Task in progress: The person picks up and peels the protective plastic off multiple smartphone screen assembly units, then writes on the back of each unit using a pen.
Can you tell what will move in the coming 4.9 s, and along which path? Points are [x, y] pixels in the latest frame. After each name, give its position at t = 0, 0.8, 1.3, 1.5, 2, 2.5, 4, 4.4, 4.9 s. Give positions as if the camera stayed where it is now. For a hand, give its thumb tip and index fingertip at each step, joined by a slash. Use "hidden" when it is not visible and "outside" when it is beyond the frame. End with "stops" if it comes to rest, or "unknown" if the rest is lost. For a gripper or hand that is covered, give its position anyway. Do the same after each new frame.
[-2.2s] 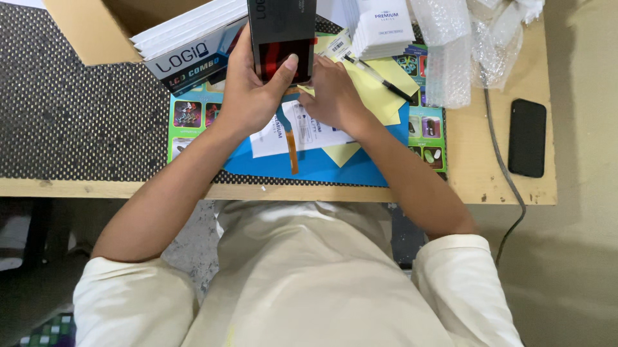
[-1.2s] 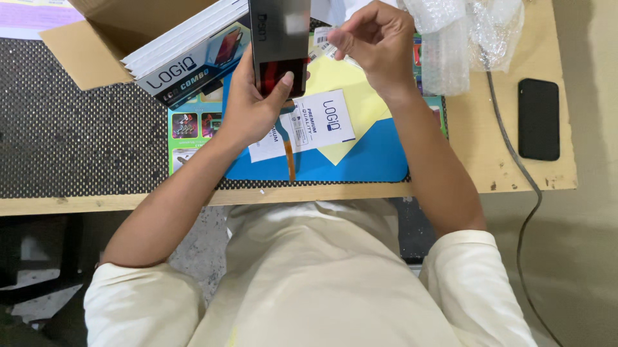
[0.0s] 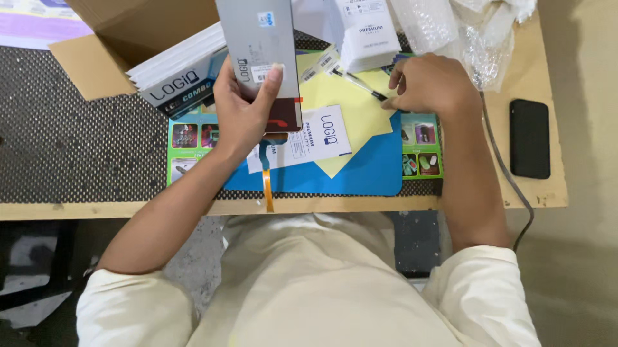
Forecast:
smartphone screen assembly: [263, 58] [296, 79] [291, 86] [289, 87] [290, 87] [287, 91] [358, 105] [396, 45] [381, 41]
white LOGIQ paper sleeve: [301, 138] [301, 138] [301, 138] [301, 138] [301, 138] [301, 138] [301, 138] [303, 116] [295, 89]
black and clear pen: [362, 85] [398, 118] [378, 121] [377, 121] [377, 124] [374, 127] hidden [375, 109] [375, 109]
white barcode sticker: [266, 72] [305, 91] [305, 99] [303, 100] [304, 100] [301, 103] [359, 114] [407, 40] [390, 39]
left hand: [272, 72]/[266, 54] [303, 103]/[290, 73] [302, 114]/[283, 80] [301, 114]/[282, 81] [302, 114]/[287, 85] [301, 118]/[284, 86] [312, 127]/[322, 88] [321, 145]/[311, 86] [322, 121]/[288, 59]
right hand: [381, 112]/[395, 96] [335, 101]/[354, 108] [330, 91]/[347, 117] [328, 91]/[347, 117] [333, 93]/[351, 118] [333, 94]/[346, 121] [373, 77]/[374, 41] [445, 32]/[458, 13] [440, 40]/[458, 17]

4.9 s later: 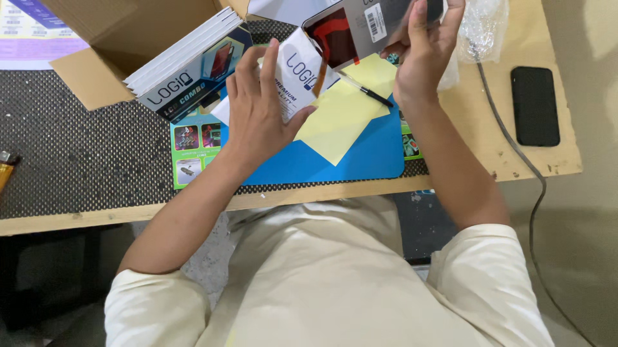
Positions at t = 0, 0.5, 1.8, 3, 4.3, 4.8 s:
smartphone screen assembly: hidden hidden hidden [346, 46] [338, 39] [330, 35]
white LOGIQ paper sleeve: [288, 82] [293, 80] outside [356, 24] stops
white LOGIQ paper sleeve: hidden hidden hidden [308, 74] [272, 76] [272, 76]
white barcode sticker: [376, 22] [388, 23] hidden hidden hidden hidden
left hand: [318, 111]/[276, 53] [318, 113]/[283, 54] [184, 21]/[166, 32] [321, 109]/[301, 46] [323, 103]/[336, 104] [322, 103]/[333, 106]
right hand: [425, 16]/outside [437, 14]/outside [383, 23]/[388, 13] [358, 58]/[352, 65] [350, 78]/[344, 60] [345, 78]/[335, 63]

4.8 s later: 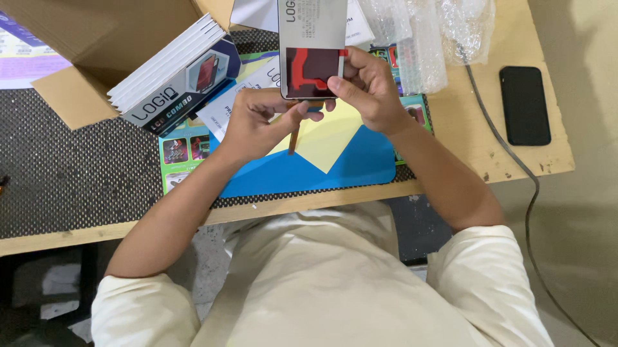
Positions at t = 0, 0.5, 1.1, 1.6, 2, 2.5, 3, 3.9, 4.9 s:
smartphone screen assembly: [313, 43] [322, 36] [372, 9] [334, 35] [315, 41] [299, 74] [288, 42] [264, 51] [263, 47]
clear LOGIQ protective film: hidden hidden hidden hidden hidden hidden hidden [292, 73] [302, 91]
left hand: [307, 113]/[320, 115] [305, 103]/[318, 99] [322, 133]/[324, 114] [318, 145]/[313, 132] [310, 101]/[316, 93] [304, 103]/[304, 100] [256, 78]/[266, 58] [274, 76]/[264, 57] [240, 88]/[240, 56]
right hand: [331, 86]/[321, 70] [335, 78]/[325, 64] [386, 28]/[377, 11] [347, 57]/[339, 37] [331, 78]/[321, 68] [325, 92]/[306, 106] [337, 71]/[334, 36] [321, 110]/[325, 109] [343, 99]/[348, 101]

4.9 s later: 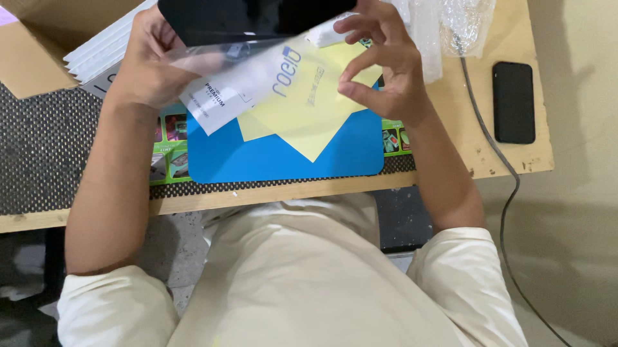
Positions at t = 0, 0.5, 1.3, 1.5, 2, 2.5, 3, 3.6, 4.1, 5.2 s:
smartphone screen assembly: [253, 17] [287, 48] [297, 48] [295, 41] [302, 34] [301, 44] [316, 44] [310, 64] [236, 52] [244, 54]
white LOGIQ paper sleeve: [227, 93] [227, 93] [227, 93] [227, 93] [227, 93] [227, 93] [227, 93] [227, 93] [272, 121] [314, 136]
clear LOGIQ protective film: [295, 72] [307, 41] [306, 43] [306, 35] [302, 34] [301, 44] [316, 44] hidden hidden hidden
left hand: [225, 63]/[226, 26] [263, 71]/[272, 50] [236, 36]/[263, 33] [233, 32]/[260, 32] [256, 48]/[285, 41] [264, 57]/[282, 29] [249, 49]/[277, 48] [284, 91]/[298, 78] [221, 41]/[217, 35] [233, 40]/[233, 31]
right hand: [339, 84]/[343, 87] [380, 25]/[375, 34] [378, 30]/[378, 39] [382, 20]/[377, 15] [315, 91]/[299, 60] [329, 56]/[324, 19] [375, 38]/[387, 14] [389, 32]/[350, 42] [285, 120]/[285, 110] [262, 104]/[266, 92]

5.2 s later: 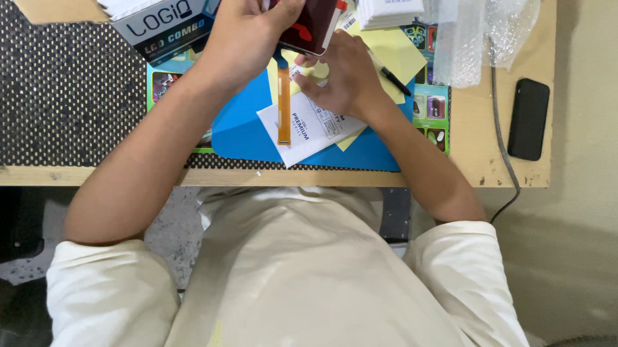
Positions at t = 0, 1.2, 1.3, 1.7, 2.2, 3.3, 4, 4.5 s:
smartphone screen assembly: [307, 23] [317, 3] [331, 10] [365, 25] [323, 31] [321, 26] [345, 41] [343, 43]
black and clear pen: [388, 74] [388, 74] [388, 74] [388, 74] [388, 74] [454, 33] [433, 79] [433, 78]
white barcode sticker: hidden [366, 8] [383, 5] [367, 10] [331, 21] [320, 0] [354, 35] [351, 35]
left hand: [300, 5]/outside [318, 5]/outside [329, 19]/outside [357, 60]/[358, 34] [325, 13]/outside [316, 19]/outside [345, 52]/[340, 30] [343, 54]/[334, 33]
right hand: [297, 81]/[302, 68] [376, 15]/[375, 23] [392, 13]/[392, 16] [381, 16]/[414, 9] [388, 18]/[378, 24] [436, 26]/[408, 25] [398, 33]/[404, 68] [399, 30]/[404, 67]

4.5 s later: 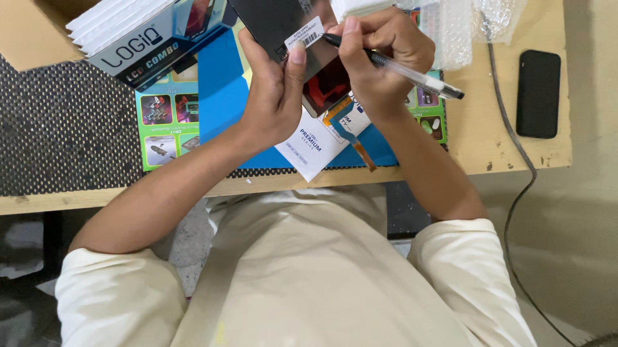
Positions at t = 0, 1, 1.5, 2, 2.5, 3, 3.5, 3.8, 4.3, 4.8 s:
smartphone screen assembly: [297, 44] [291, 43] [299, 42] [331, 59] [407, 27] outside outside hidden hidden hidden
white LOGIQ paper sleeve: [323, 137] [323, 137] [323, 137] [323, 137] [346, 110] [319, 41] [314, 27] [297, 13] outside outside
black and clear pen: [392, 67] [391, 68] [408, 34] [408, 40] [407, 48] stops
white barcode sticker: [304, 36] [301, 35] [300, 26] [333, 61] [415, 9] outside outside hidden hidden hidden
left hand: [299, 55]/[287, 36] [295, 55]/[281, 29] [295, 42]/[285, 7] [328, 68]/[329, 32] [354, 155]/[341, 76] [326, 79]/outside [322, 73]/outside [306, 58]/outside outside outside
right hand: [350, 23]/[365, 59] [351, 24]/[365, 58] [381, 8]/[390, 37] [371, 26]/outside outside/[429, 0] outside outside [335, 20]/outside outside outside

